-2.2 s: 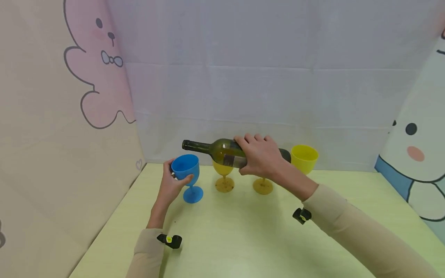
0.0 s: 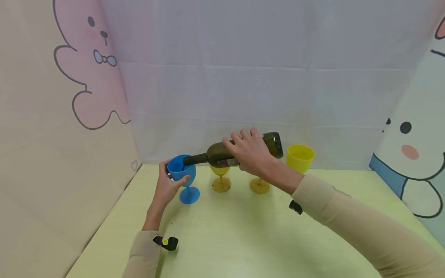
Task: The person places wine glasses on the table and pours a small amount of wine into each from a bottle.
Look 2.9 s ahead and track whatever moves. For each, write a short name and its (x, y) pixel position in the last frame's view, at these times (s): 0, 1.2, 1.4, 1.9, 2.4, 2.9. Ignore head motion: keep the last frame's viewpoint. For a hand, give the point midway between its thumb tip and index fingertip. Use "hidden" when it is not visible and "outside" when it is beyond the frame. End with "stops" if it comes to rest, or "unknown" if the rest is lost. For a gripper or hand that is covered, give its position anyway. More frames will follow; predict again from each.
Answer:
dark green wine bottle: (234, 152) (233, 143) (233, 142) (232, 138) (228, 133) (224, 129)
right hand: (232, 153) (227, 137) (227, 137) (225, 135) (219, 135) (213, 130)

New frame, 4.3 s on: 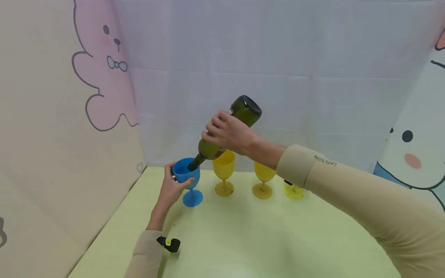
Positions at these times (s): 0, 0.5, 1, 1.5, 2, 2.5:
dark green wine bottle: (225, 134) (232, 136) (237, 141) (239, 146) (241, 143) (251, 143)
right hand: (217, 137) (226, 141) (231, 139) (235, 147) (239, 143) (250, 142)

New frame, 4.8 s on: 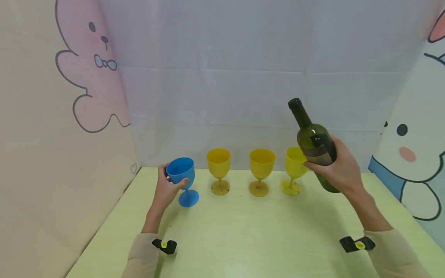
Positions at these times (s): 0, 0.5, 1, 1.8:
dark green wine bottle: (317, 147) (325, 150) (337, 156) (348, 163)
right hand: (314, 151) (323, 154) (331, 159) (342, 165)

